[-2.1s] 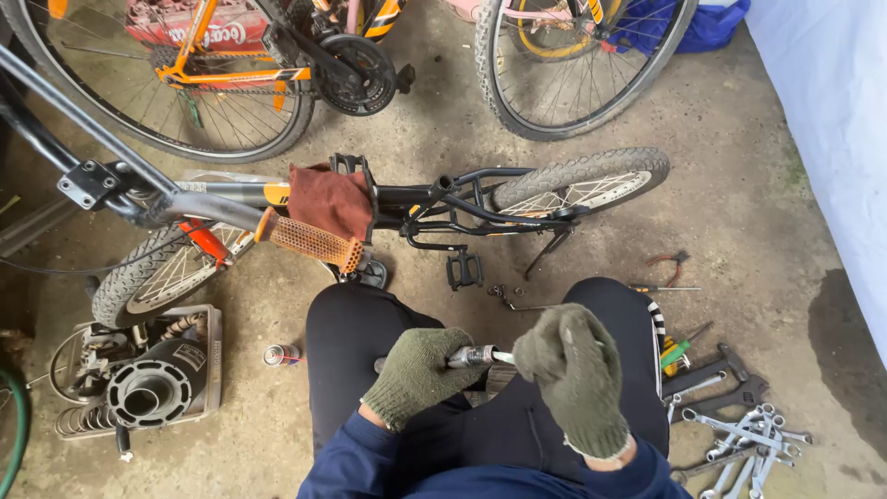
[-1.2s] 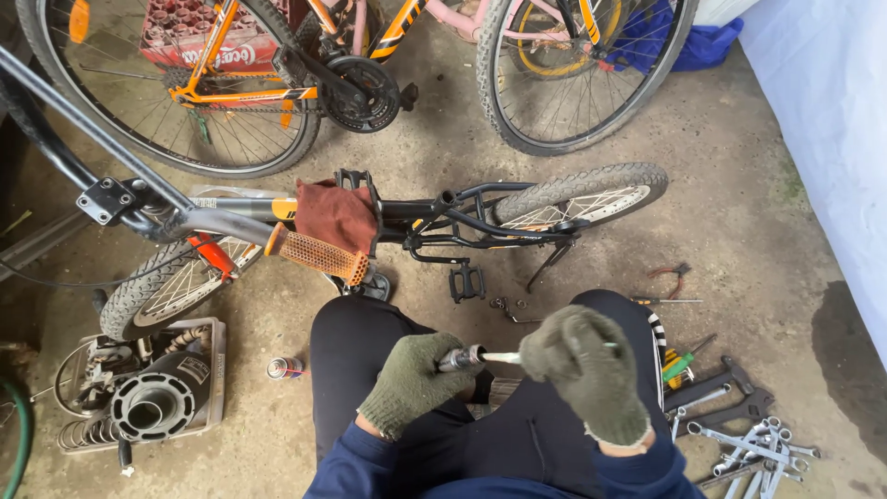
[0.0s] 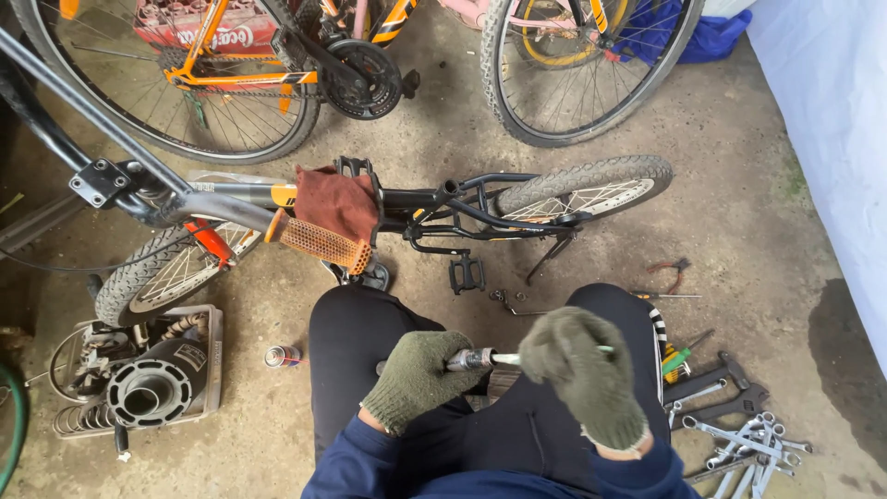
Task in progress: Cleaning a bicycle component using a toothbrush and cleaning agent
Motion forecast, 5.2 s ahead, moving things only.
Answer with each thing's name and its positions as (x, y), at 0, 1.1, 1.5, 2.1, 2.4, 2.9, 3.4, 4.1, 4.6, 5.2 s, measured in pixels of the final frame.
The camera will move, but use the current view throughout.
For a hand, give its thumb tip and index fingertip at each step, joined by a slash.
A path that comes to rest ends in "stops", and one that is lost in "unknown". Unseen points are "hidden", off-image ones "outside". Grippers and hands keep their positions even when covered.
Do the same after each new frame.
green and white toothbrush: (534, 358) (549, 348) (547, 349) (544, 353) (557, 348) (545, 352) (532, 358) (535, 339) (545, 349) (544, 376)
left hand: (477, 375)/(469, 367) (477, 372)/(469, 359) (475, 371)/(470, 357) (479, 372)/(471, 364) (475, 369)/(470, 358) (474, 373)/(469, 359) (473, 374)/(471, 358) (474, 361)/(464, 355) (469, 357)/(460, 353) (496, 393)/(480, 375)
right hand: (563, 324)/(540, 342) (614, 301)/(581, 304) (605, 306)/(574, 304) (595, 313)/(562, 309) (622, 303)/(586, 303) (597, 313)/(563, 309) (571, 318)/(543, 318) (603, 293)/(574, 287) (575, 336)/(557, 330) (577, 401)/(549, 375)

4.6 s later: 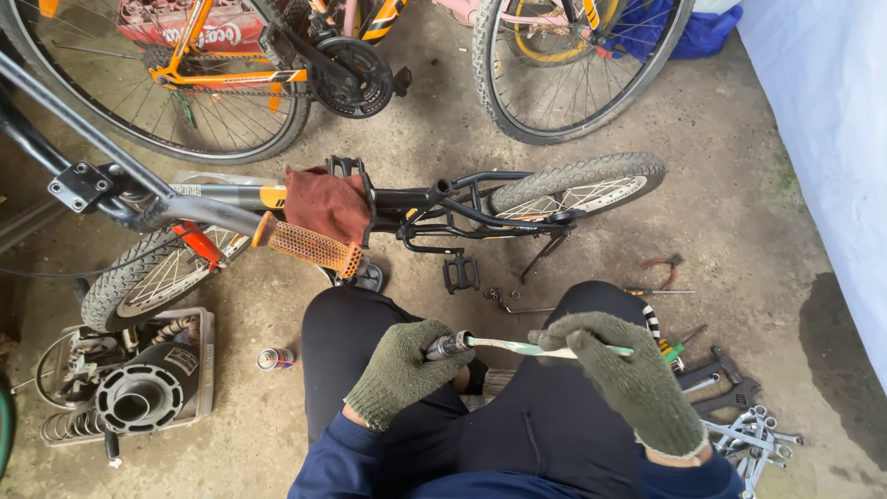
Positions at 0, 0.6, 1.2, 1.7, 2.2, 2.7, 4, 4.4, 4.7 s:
dark metal seat post: (427, 352) (442, 371) (443, 362) (439, 357) (418, 311) (452, 350) (432, 333) (445, 329) (464, 347)
green and white toothbrush: (541, 351) (540, 378) (554, 364) (549, 366) (599, 324) (485, 365) (471, 365) (480, 359) (487, 338)
left hand: (464, 359)/(455, 355) (492, 395)/(475, 377) (482, 376)/(469, 367) (478, 369)/(467, 359) (425, 309)/(429, 264) (435, 304)/(451, 275) (398, 281)/(436, 249) (414, 283)/(451, 260) (417, 285)/(452, 262)
right hand: (571, 338)/(553, 331) (573, 402)/(545, 376) (583, 376)/(561, 358) (574, 382)/(548, 359) (617, 354)/(606, 319) (493, 392)/(484, 353) (488, 401)/(469, 357) (496, 398)/(483, 358) (501, 384)/(490, 341)

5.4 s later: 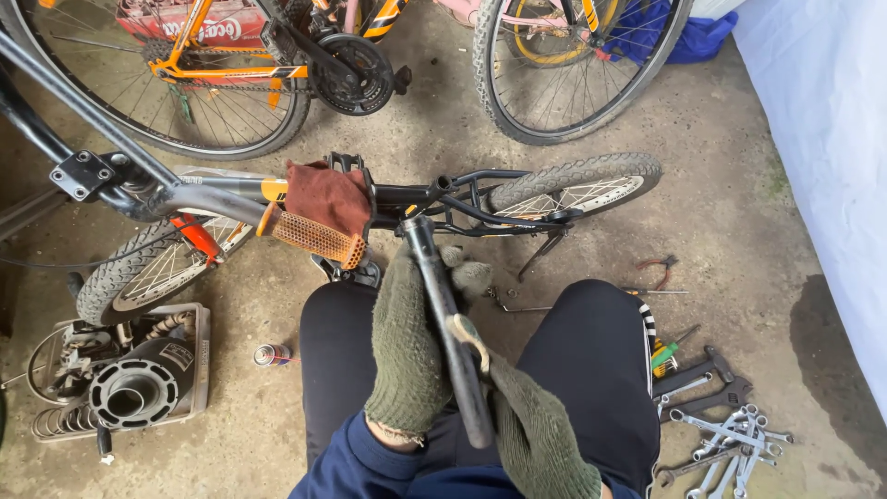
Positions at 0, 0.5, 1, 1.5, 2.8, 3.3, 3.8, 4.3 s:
dark metal seat post: (449, 330) (449, 334) (457, 337) (478, 348) (473, 342) (455, 333) (453, 335) (462, 345)
green and white toothbrush: (485, 362) (491, 366) (496, 355) (499, 336) (497, 332) (490, 366) (487, 374) (484, 377)
left hand: (407, 265)/(445, 246) (413, 278)/(438, 250) (441, 278)/(467, 237) (447, 275)/(472, 252) (442, 275)/(470, 232) (414, 279)/(430, 221) (410, 275)/(431, 217) (419, 286)/(440, 230)
right hand: (493, 401)/(482, 357) (497, 401)/(486, 363) (497, 393)/(483, 360) (487, 394)/(484, 355) (489, 383)/(483, 356) (479, 408)/(474, 377) (472, 413)/(469, 377) (467, 415)/(465, 373)

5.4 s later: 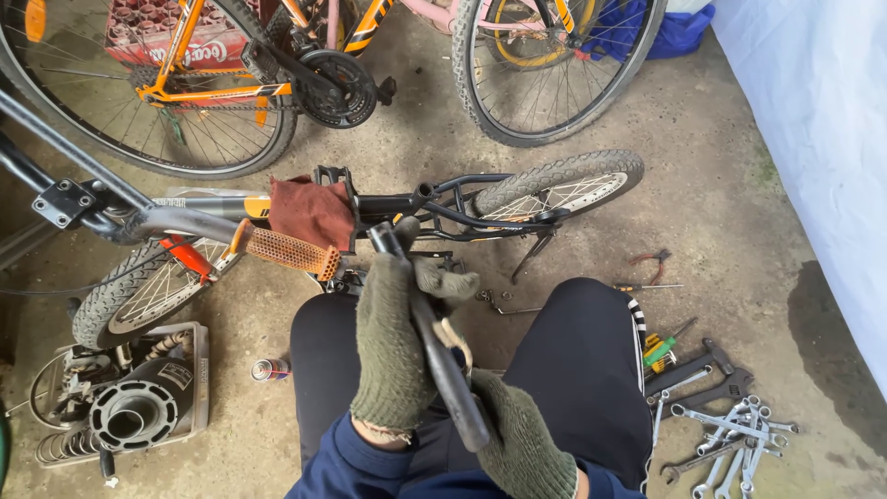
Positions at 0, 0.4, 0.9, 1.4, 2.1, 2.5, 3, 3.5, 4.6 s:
dark metal seat post: (430, 334) (439, 345) (440, 347) (452, 360) (424, 343) (431, 348) (457, 367) (434, 342) (430, 321)
left hand: (391, 261)/(411, 222) (399, 266)/(435, 229) (399, 267)/(442, 235) (410, 276)/(451, 249) (360, 253)/(409, 232) (372, 254)/(426, 234) (402, 266)/(453, 246) (380, 250)/(427, 229) (389, 234)/(425, 225)
right hand: (461, 411)/(458, 378) (459, 420)/(457, 375) (468, 425)/(468, 402) (462, 411)/(456, 364) (456, 406)/(464, 399) (456, 417)/(458, 399) (462, 415)/(458, 387) (474, 405)/(463, 397) (469, 410)/(467, 400)

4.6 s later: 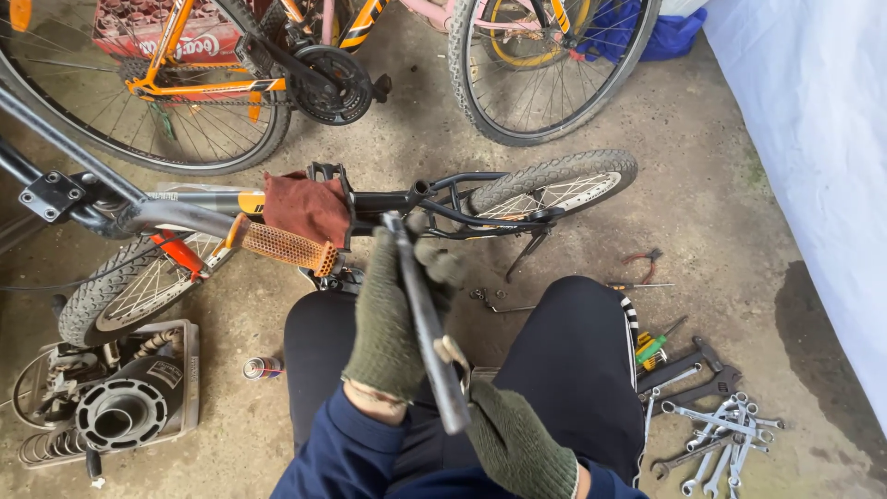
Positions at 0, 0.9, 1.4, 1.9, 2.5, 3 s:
dark metal seat post: (425, 322) (403, 310) (405, 292) (416, 276) (436, 284) (460, 299)
green and white toothbrush: (466, 380) (466, 389) (490, 385) (510, 392) (500, 404) (507, 417)
left hand: (384, 234)/(421, 225) (368, 225)/(410, 215) (375, 212)/(404, 202) (347, 209)/(372, 192) (389, 215)/(410, 191) (431, 227)/(437, 189)
right hand: (464, 410)/(462, 401) (466, 413)/(461, 406) (492, 414)/(476, 405) (516, 420)/(499, 416) (500, 426)/(491, 441) (499, 425)/(497, 451)

